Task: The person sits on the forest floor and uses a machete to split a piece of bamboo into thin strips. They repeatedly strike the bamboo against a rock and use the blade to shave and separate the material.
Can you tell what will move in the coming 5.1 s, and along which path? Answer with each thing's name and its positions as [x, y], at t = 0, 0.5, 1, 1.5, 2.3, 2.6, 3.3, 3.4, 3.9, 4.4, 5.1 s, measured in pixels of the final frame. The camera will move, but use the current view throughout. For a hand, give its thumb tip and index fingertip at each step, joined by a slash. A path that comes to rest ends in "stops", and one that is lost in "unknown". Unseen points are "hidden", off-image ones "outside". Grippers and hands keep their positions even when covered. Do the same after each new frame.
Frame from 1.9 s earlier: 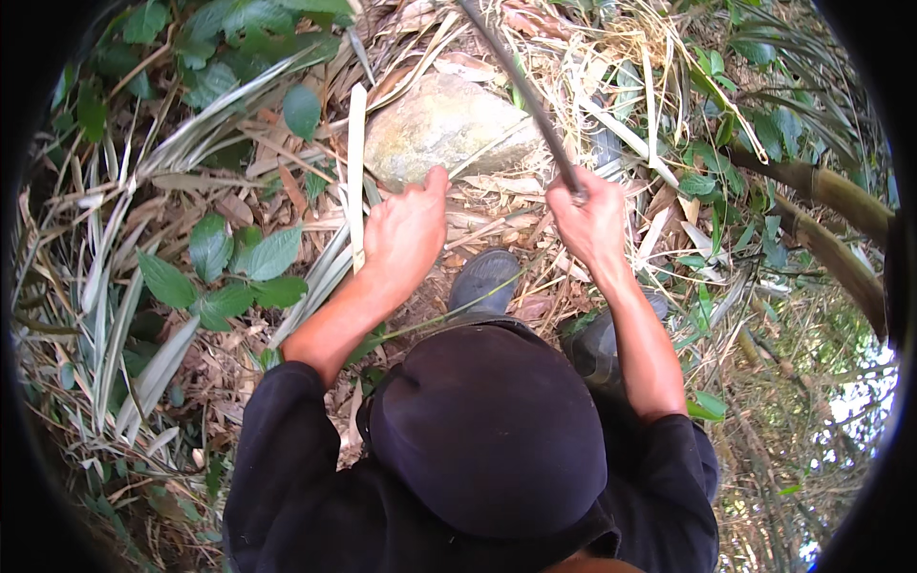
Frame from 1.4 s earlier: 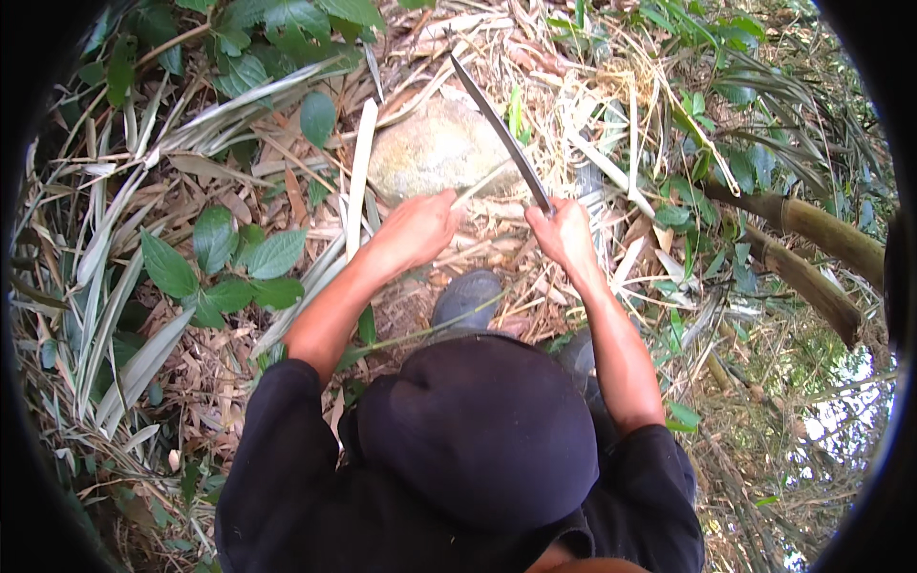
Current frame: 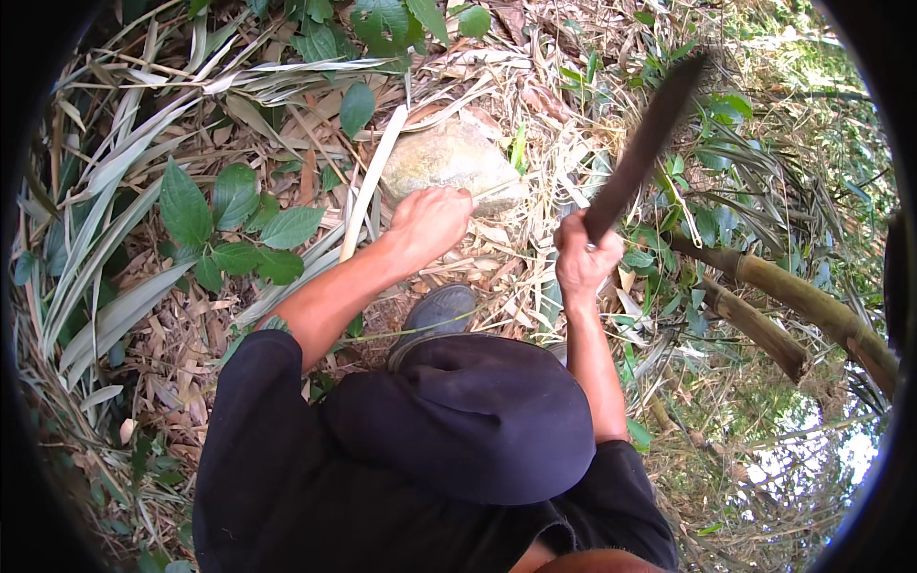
machete: [640, 155] [521, 180] [526, 165] [557, 135] [557, 156] [516, 164] [518, 168] [515, 164] [508, 171] [544, 169] [528, 149]
left hand: [468, 208]/[453, 212] [474, 211]/[453, 208] [469, 205]/[455, 201] [456, 208]/[459, 200] [460, 209]/[466, 200] [461, 207]/[466, 199] [456, 211]/[461, 202] [455, 209]/[460, 200] [453, 212]/[461, 203] [467, 202]/[455, 190] [467, 207]/[466, 199]
right hand: [566, 216]/[558, 225] [524, 241]/[525, 257] [533, 238]/[536, 240] [549, 227]/[548, 230] [542, 226]/[544, 233] [525, 228]/[529, 244] [520, 231]/[517, 240] [518, 228]/[515, 237] [520, 224]/[525, 232] [530, 232]/[527, 244] [536, 229]/[533, 237]

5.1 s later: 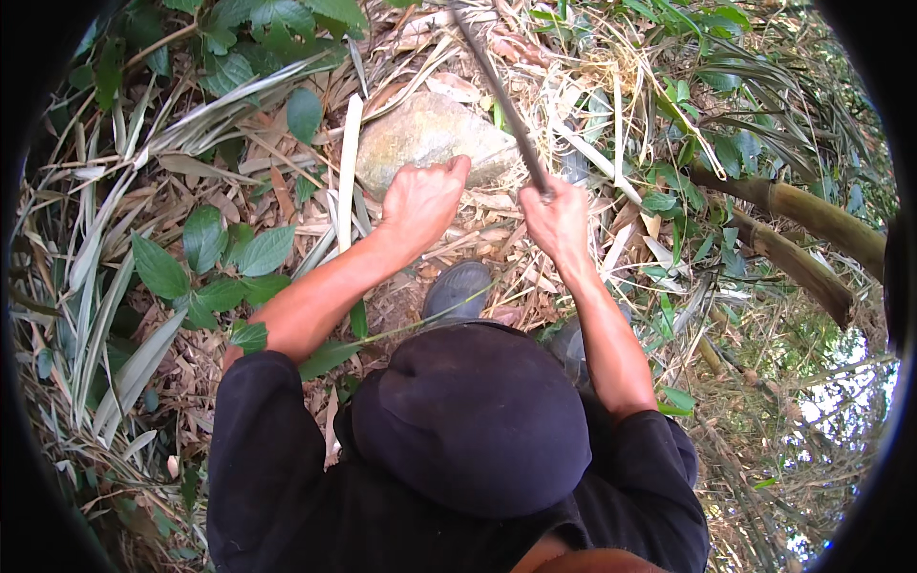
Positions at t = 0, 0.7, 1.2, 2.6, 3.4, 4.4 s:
machete: [504, 103] [501, 128] [504, 124] [524, 119] [508, 98] [477, 150]
short pale bamboo strip: [474, 162] [470, 161] [485, 157] [468, 166] [466, 159] [440, 208]
left hand: [454, 179]/[451, 171] [448, 178]/[446, 171] [470, 170]/[457, 170] [464, 167]/[445, 172] [465, 166]/[442, 170] [454, 184]/[470, 198]
right hand: [532, 189]/[532, 197] [519, 200]/[522, 209] [523, 189]/[530, 200] [532, 192]/[531, 203] [511, 185]/[515, 193] [508, 204]/[521, 209]

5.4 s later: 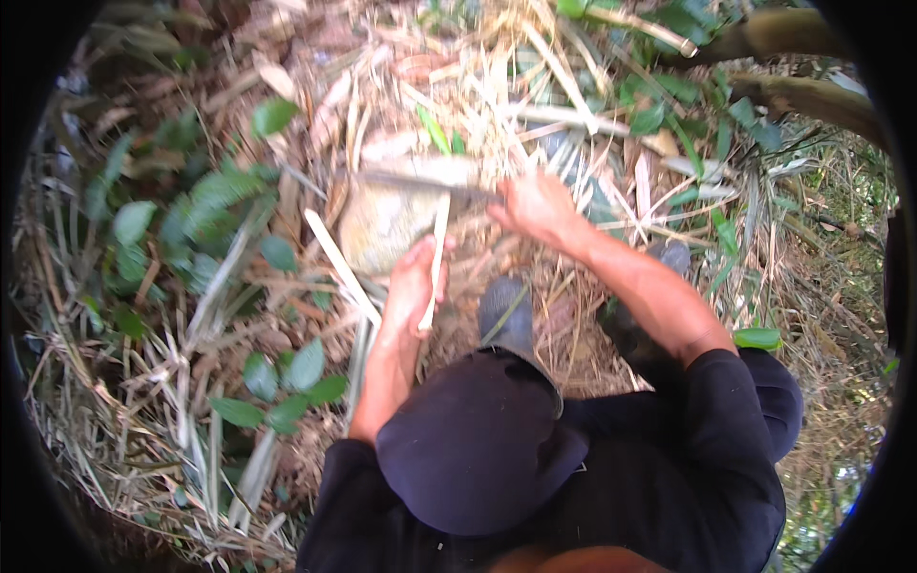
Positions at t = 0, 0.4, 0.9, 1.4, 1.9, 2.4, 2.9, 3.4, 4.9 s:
machete: [434, 186] [500, 95] [622, 107] [782, 164] [591, 23] [721, 168] [754, 158] [779, 160] [614, 320]
short pale bamboo strip: [436, 262] [403, 121] [650, 66] hidden hidden hidden hidden [669, 131] [754, 268]
left hand: [426, 237]/[451, 245] [394, 101]/[429, 112] [662, 25]/[682, 57] [678, 70]/[679, 118] [661, 98]/[635, 80] [685, 113]/[657, 98] [635, 65]/[606, 77] [686, 126]/[650, 126] [715, 356]/[705, 325]
right hand: [493, 213]/[509, 205] [548, 144]/[561, 140] [679, 181]/[681, 168] [713, 222]/[697, 229] [566, 49]/[574, 73] [699, 187]/[671, 207] [701, 204]/[685, 219] [709, 226]/[686, 240] [693, 301]/[709, 293]

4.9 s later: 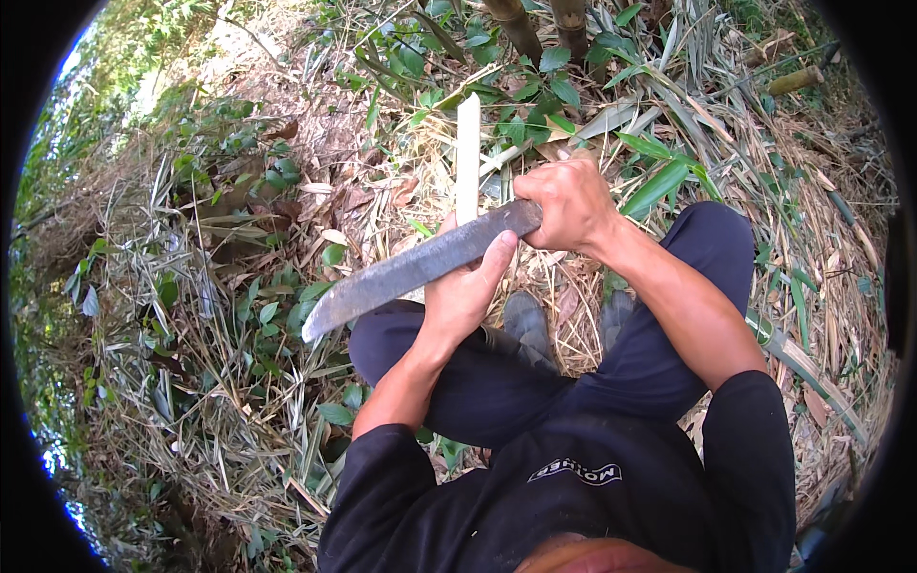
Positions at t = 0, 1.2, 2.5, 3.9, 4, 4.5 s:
machete: [437, 258] [409, 267] [414, 193] [422, 155] [408, 193] [445, 109]
short pale bamboo strip: [467, 175] [458, 183] [436, 172] [447, 169] [449, 185] [460, 190]
left hand: [510, 236]/[496, 225] [480, 236]/[471, 229] [461, 231]/[457, 230] [467, 222]/[464, 219] [466, 241]/[461, 230] [474, 243]/[470, 241]
right hand: [524, 219]/[534, 204] [505, 203]/[515, 199] [497, 190]/[514, 189] [507, 164]/[518, 166] [506, 197]/[518, 197] [511, 150]/[524, 152]

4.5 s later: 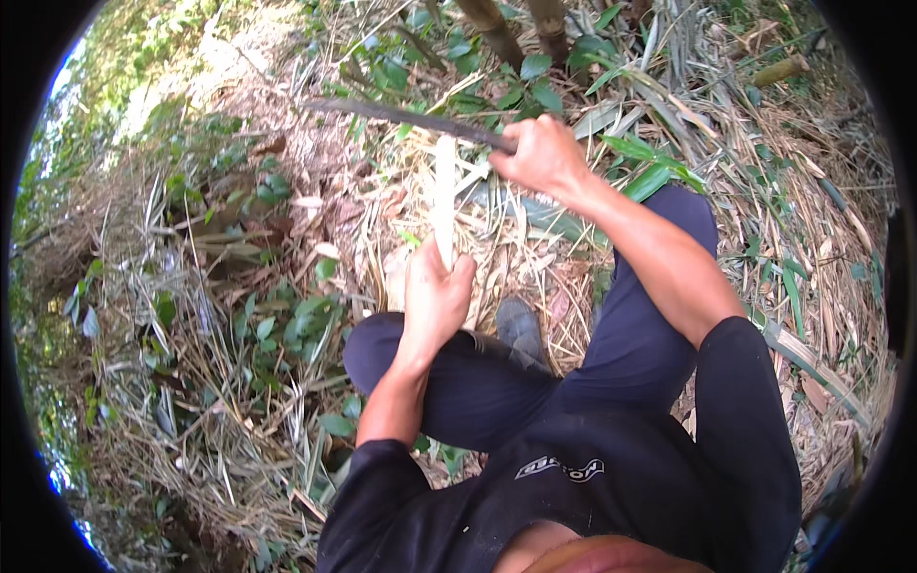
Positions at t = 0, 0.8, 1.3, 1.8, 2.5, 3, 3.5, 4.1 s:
machete: [427, 123] [402, 244] [387, 281] [398, 130] [402, 250] [399, 236] [408, 171] [405, 157]
short pale bamboo strip: [444, 203] [434, 183] [454, 177] [421, 180] [436, 176] [431, 176] [427, 194] [436, 202]
left hand: [460, 255]/[457, 253] [446, 223]/[441, 223] [472, 226]/[468, 219] [425, 215]/[437, 219] [473, 232]/[461, 215] [469, 219]/[458, 222] [453, 229]/[448, 241] [458, 235]/[456, 242]
right hand: [494, 160]/[507, 161] [480, 199]/[492, 194] [484, 239]/[498, 226] [475, 157]/[494, 164] [485, 212]/[495, 197] [491, 202]/[491, 194] [491, 177]/[512, 174] [492, 168]/[503, 173]

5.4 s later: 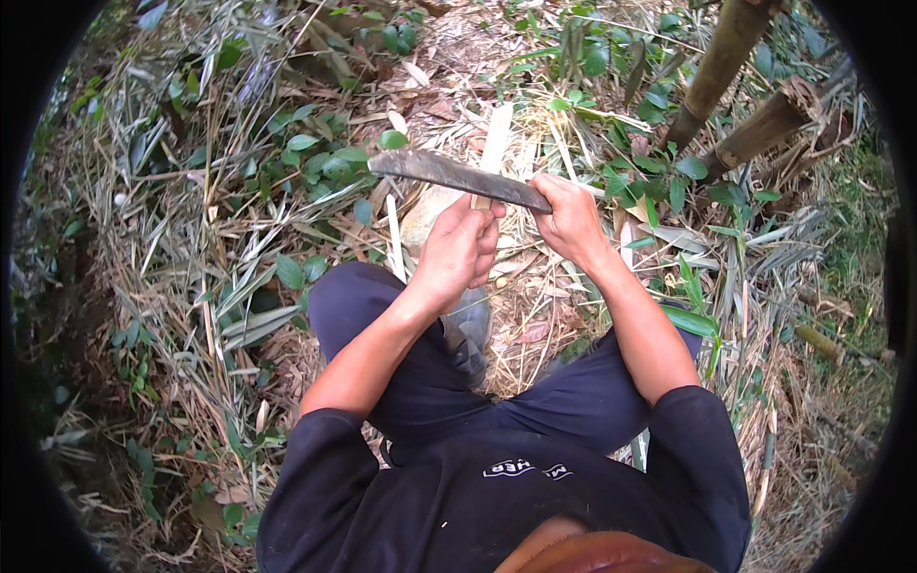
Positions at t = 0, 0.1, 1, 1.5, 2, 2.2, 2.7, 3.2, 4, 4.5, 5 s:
machete: [470, 179] [478, 169] [435, 241] [422, 265] [550, 136] [528, 137] [596, 131] [605, 131] [470, 217] [461, 242] [456, 257]
short pale bamboo strip: [491, 158] [497, 157] [479, 217] [478, 220] [483, 206] [487, 209] [521, 212] [539, 222] [514, 207] stops
left hand: [487, 212]/[501, 213] [494, 208]/[506, 211] [493, 271]/[488, 265] [483, 282]/[473, 273] [468, 236]/[488, 231] [486, 236]/[497, 222] [504, 255]/[502, 223] [518, 248]/[531, 256] [511, 251]/[513, 235] [519, 260]/[513, 219] [525, 261]/[515, 240]
right hand: [534, 200]/[534, 193] [545, 196]/[548, 193] [499, 223]/[514, 229] [482, 251]/[495, 250] [544, 194]/[553, 215] [540, 199]/[551, 214] [560, 177]/[548, 194] [568, 182]/[549, 189] [537, 228]/[543, 227] [534, 239]/[541, 236] [524, 246]/[537, 237]

